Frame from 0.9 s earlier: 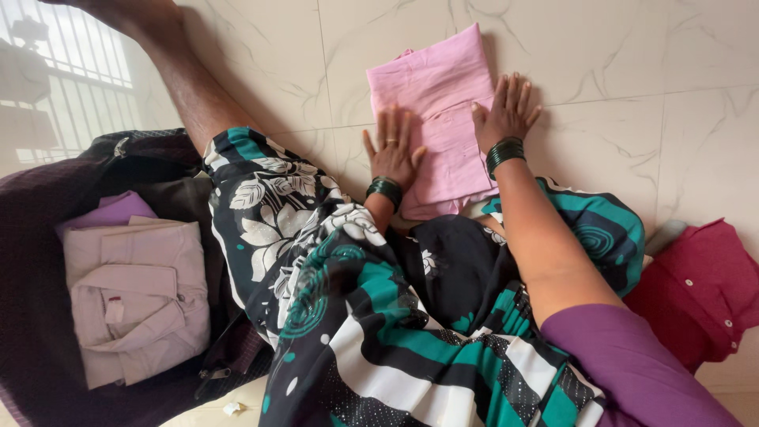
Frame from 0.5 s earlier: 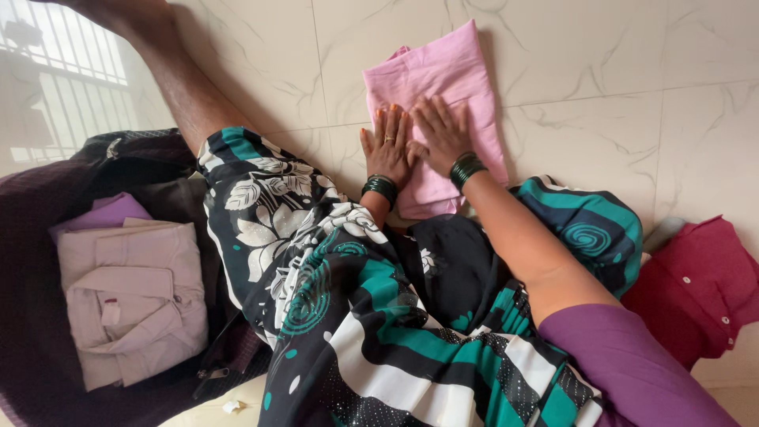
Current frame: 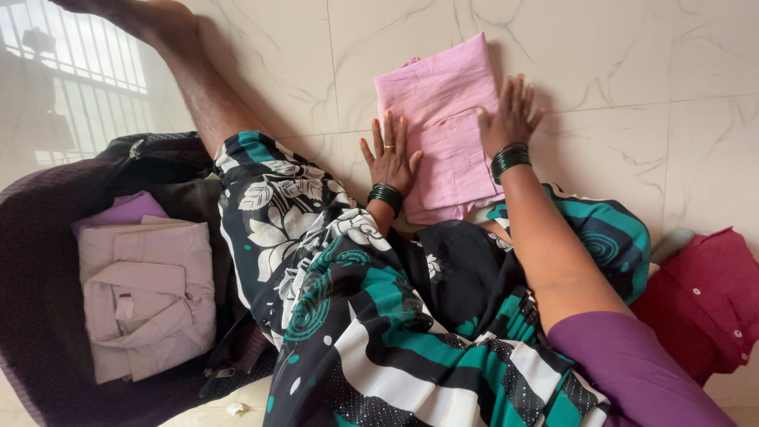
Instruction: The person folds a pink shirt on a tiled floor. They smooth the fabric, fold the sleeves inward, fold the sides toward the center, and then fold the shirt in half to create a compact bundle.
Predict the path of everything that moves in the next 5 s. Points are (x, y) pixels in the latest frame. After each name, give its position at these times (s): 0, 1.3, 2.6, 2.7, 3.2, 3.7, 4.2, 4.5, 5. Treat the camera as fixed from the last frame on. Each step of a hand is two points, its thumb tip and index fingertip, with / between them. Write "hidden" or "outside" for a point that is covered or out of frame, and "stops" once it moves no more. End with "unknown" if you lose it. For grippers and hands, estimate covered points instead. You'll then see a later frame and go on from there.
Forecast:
folded pink shirt: (440, 128) (444, 130) (452, 113) (458, 121) (468, 113) (468, 113) (468, 113) (469, 113) (463, 105)
left hand: (422, 151)/(402, 117) (398, 132)/(386, 138) (472, 187)/(476, 164) (473, 190)/(477, 170) (487, 189)/(495, 152) (482, 188)/(479, 164) (487, 185)/(495, 150) (488, 184)/(496, 148) (425, 148)/(438, 129)
right hand: (477, 111)/(510, 78) (497, 114)/(505, 116) (584, 98)/(582, 95) (594, 101)/(593, 96) (565, 97)/(564, 89) (446, 125)/(459, 84) (475, 68)/(487, 39) (521, 87)/(530, 58) (497, 143)/(511, 130)

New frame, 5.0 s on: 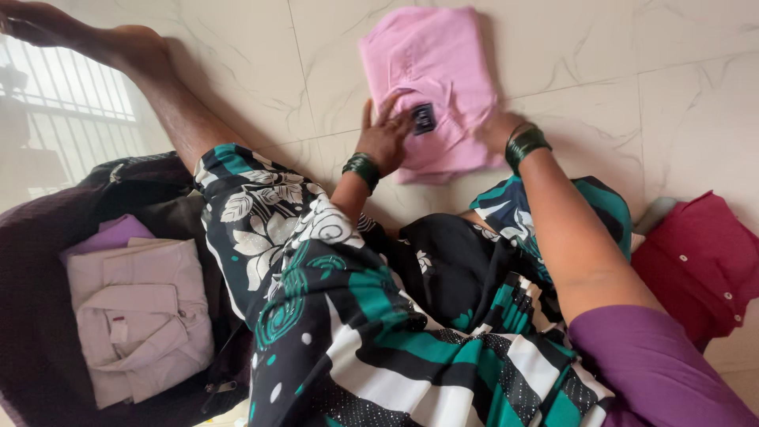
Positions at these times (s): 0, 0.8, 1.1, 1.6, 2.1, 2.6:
folded pink shirt: (433, 95) (430, 93) (430, 93) (434, 101) (421, 104) (423, 110)
left hand: (399, 142)/(411, 121) (439, 142)/(426, 101) (438, 140)/(426, 101) (370, 132)/(347, 127) (380, 136)/(366, 148) (360, 117)/(349, 114)
right hand: (472, 130)/(485, 116) (449, 95)/(464, 58) (469, 88)/(480, 56) (498, 94)/(504, 94) (460, 112)/(466, 89) (472, 118)/(492, 103)

